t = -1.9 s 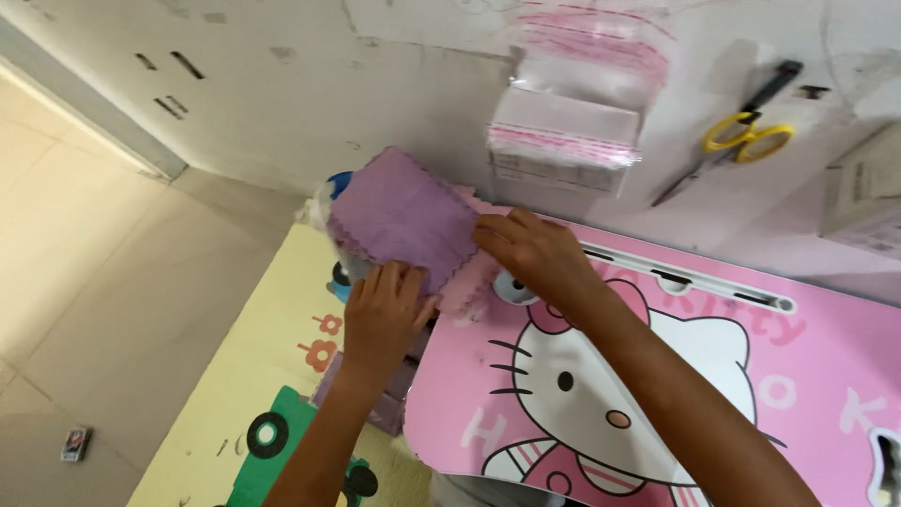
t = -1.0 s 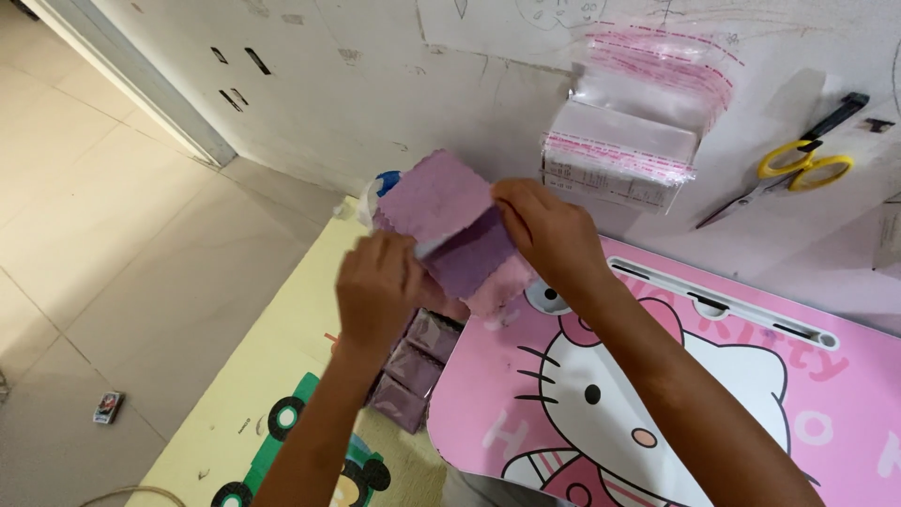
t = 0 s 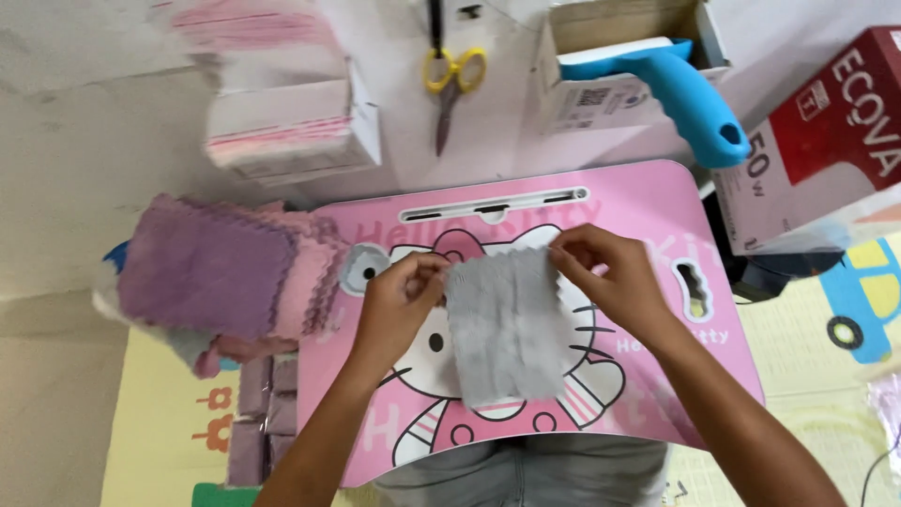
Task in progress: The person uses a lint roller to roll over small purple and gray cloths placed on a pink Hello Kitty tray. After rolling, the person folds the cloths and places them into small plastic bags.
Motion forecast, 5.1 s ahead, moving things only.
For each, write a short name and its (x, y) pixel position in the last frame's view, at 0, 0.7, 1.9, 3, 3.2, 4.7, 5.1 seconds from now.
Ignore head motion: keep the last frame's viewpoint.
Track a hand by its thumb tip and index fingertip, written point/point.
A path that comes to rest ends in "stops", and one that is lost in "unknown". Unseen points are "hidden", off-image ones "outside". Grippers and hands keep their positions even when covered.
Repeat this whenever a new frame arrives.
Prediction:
blue lint roller: (655, 77) (655, 77) (676, 244) (472, 272) (511, 327) (543, 352) (478, 276)
left hand: (438, 282)/(449, 265) (474, 292)/(472, 260) (469, 279)/(466, 249) (414, 256)/(432, 232) (456, 275)/(459, 250) (458, 275)/(452, 255) (420, 249)/(433, 235)
right hand: (554, 251)/(554, 241) (595, 199)/(594, 181) (728, 310)/(726, 273) (490, 303)/(477, 285) (530, 369)/(519, 342) (572, 389)/(557, 368) (499, 301)/(482, 285)

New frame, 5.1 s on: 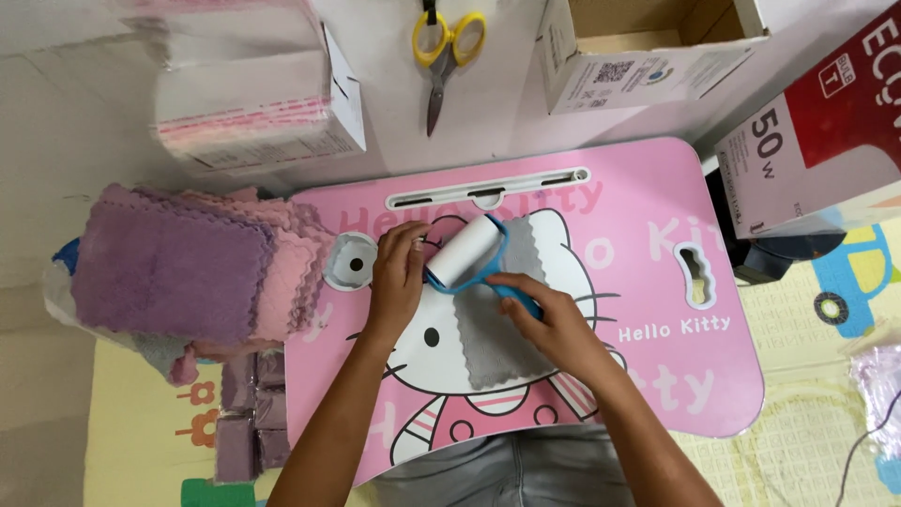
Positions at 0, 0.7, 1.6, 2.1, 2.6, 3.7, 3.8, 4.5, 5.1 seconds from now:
purple and gray cloth: (503, 304) (503, 304) (503, 304) (503, 304) (503, 304) (503, 304) (503, 304) (501, 305) (502, 272)
blue lint roller: (481, 273) (543, 336) (565, 381) (484, 264) (564, 399) (695, 43) (705, 45) (696, 58) (696, 58)
left hand: (416, 243)/(429, 227) (463, 273)/(461, 249) (467, 280)/(453, 247) (409, 241)/(424, 225) (459, 271)/(458, 244) (461, 265)/(458, 238) (461, 264)/(460, 237) (451, 244)/(453, 228) (448, 213)/(452, 206)
right hand: (505, 301)/(486, 282) (550, 389)/(539, 350) (592, 430)/(573, 401) (507, 299)/(490, 277) (584, 449)/(570, 421) (832, 2)/outside outside (527, 232)/(520, 213) (531, 207)/(524, 176)

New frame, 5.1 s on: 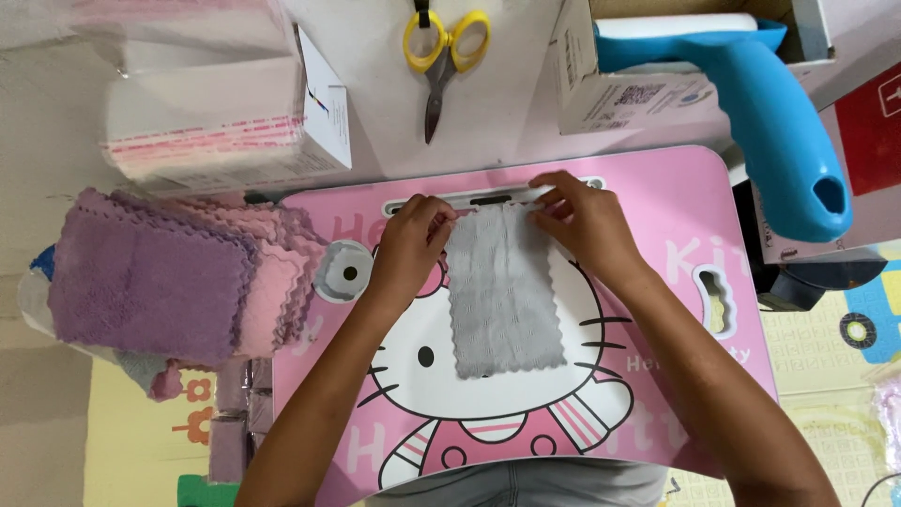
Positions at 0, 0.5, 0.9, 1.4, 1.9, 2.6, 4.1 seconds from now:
purple and gray cloth: (504, 289) (508, 317) (509, 330) (510, 331) (509, 332) (516, 309) (515, 308)
blue lint roller: (725, 73) (725, 73) (725, 73) (725, 73) (725, 73) (725, 73) (584, 374)
left hand: (448, 224)/(452, 216) (461, 342)/(467, 340) (457, 367)/(471, 374) (467, 373)/(473, 372) (471, 381)/(477, 376) (475, 307)/(466, 282) (481, 333)/(468, 280)
right hand: (538, 220)/(531, 187) (568, 332)/(560, 336) (571, 361)/(564, 361) (571, 361)/(566, 364) (572, 370)/(564, 366) (505, 411)/(497, 378) (625, 423)/(601, 398)

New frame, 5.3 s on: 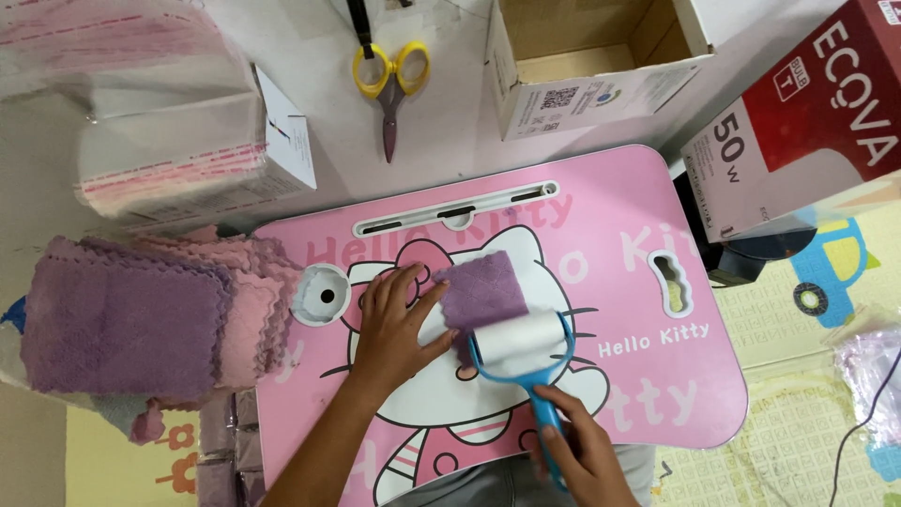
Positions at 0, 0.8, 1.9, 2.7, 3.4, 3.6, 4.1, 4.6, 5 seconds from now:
purple and gray cloth: (484, 301) (484, 301) (484, 301) (484, 301) (499, 320) (496, 321) (529, 280) (483, 299) (483, 299)
blue lint roller: (531, 369) (545, 373) (540, 375) (536, 366) (623, 331) (623, 331) (631, 329) (569, 358) (516, 335)
left hand: (454, 330)/(444, 283) (454, 334)/(441, 279) (450, 325)/(443, 281) (450, 326)/(440, 282) (486, 301)/(525, 288) (484, 293)/(506, 293) (481, 283)/(480, 287) (427, 330)/(444, 306) (430, 332)/(438, 301)
right hand: (546, 427)/(534, 390) (579, 419)/(559, 390) (566, 436)/(551, 396) (560, 420)/(542, 386) (648, 388)/(641, 358) (647, 387)/(640, 357) (648, 384)/(643, 355) (602, 411)/(584, 383) (544, 376)/(523, 352)

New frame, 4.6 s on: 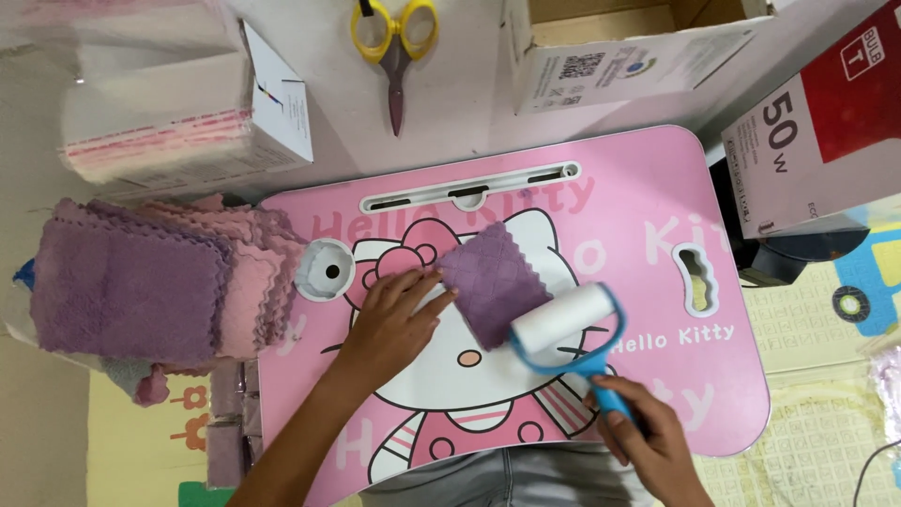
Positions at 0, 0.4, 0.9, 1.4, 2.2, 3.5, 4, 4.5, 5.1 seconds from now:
blue lint roller: (580, 352) (521, 324) (504, 301) (521, 321) (543, 362) (483, 270) (550, 348) (674, 269) (673, 16)
left hand: (434, 314)/(452, 291) (436, 317)/(446, 285) (425, 311)/(432, 274) (425, 311)/(432, 273) (423, 311)/(445, 284) (429, 312)/(424, 266) (425, 311)/(450, 286) stops
right hand: (610, 411)/(594, 380) (552, 372)/(532, 345) (535, 344)/(516, 318) (552, 369)/(532, 339) (564, 416)/(550, 387) (529, 306)/(500, 285) (587, 397)/(564, 370) (698, 386)/(695, 326) (706, 74)/outside

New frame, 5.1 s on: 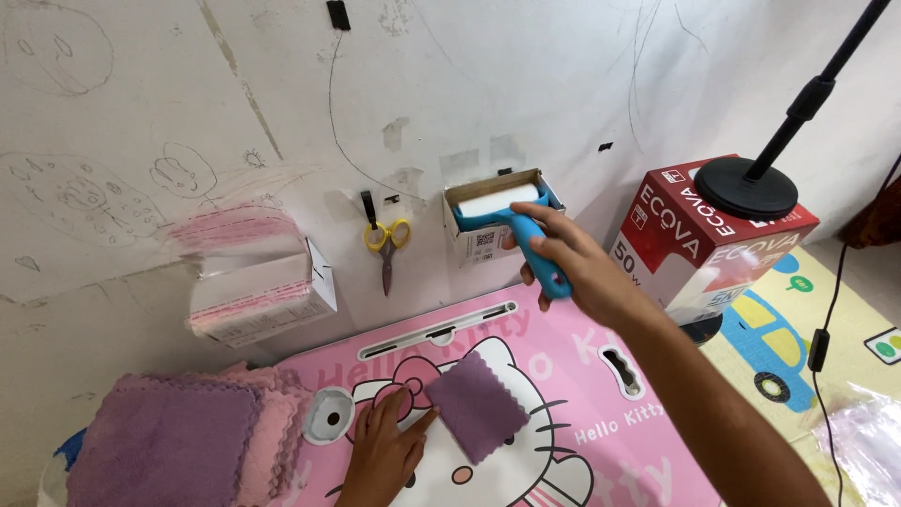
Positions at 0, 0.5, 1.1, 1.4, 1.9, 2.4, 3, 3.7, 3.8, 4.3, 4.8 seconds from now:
purple and gray cloth: (477, 406) (477, 406) (479, 412) (475, 417) (473, 426) (475, 432) (476, 440) (475, 442) (475, 442) (470, 422) (459, 415)
left hand: (418, 438)/(436, 411) (432, 421)/(419, 386) (442, 414)/(433, 394) (437, 402)/(438, 389) (434, 424)/(442, 408) (439, 450)/(447, 438) (445, 463)/(456, 459) (448, 474)/(456, 466) (448, 473)/(458, 466) (432, 446)/(435, 439) (429, 426)/(429, 399)
right hand: (534, 240)/(513, 205) (584, 251)/(579, 247) (484, 402)/(461, 355) (488, 377)/(480, 369) (490, 397)/(488, 392) (504, 427)/(496, 419) (515, 437)/(503, 436) (515, 439)/(502, 435) (522, 442)/(511, 440) (507, 454)/(498, 448) (540, 314)/(536, 309)

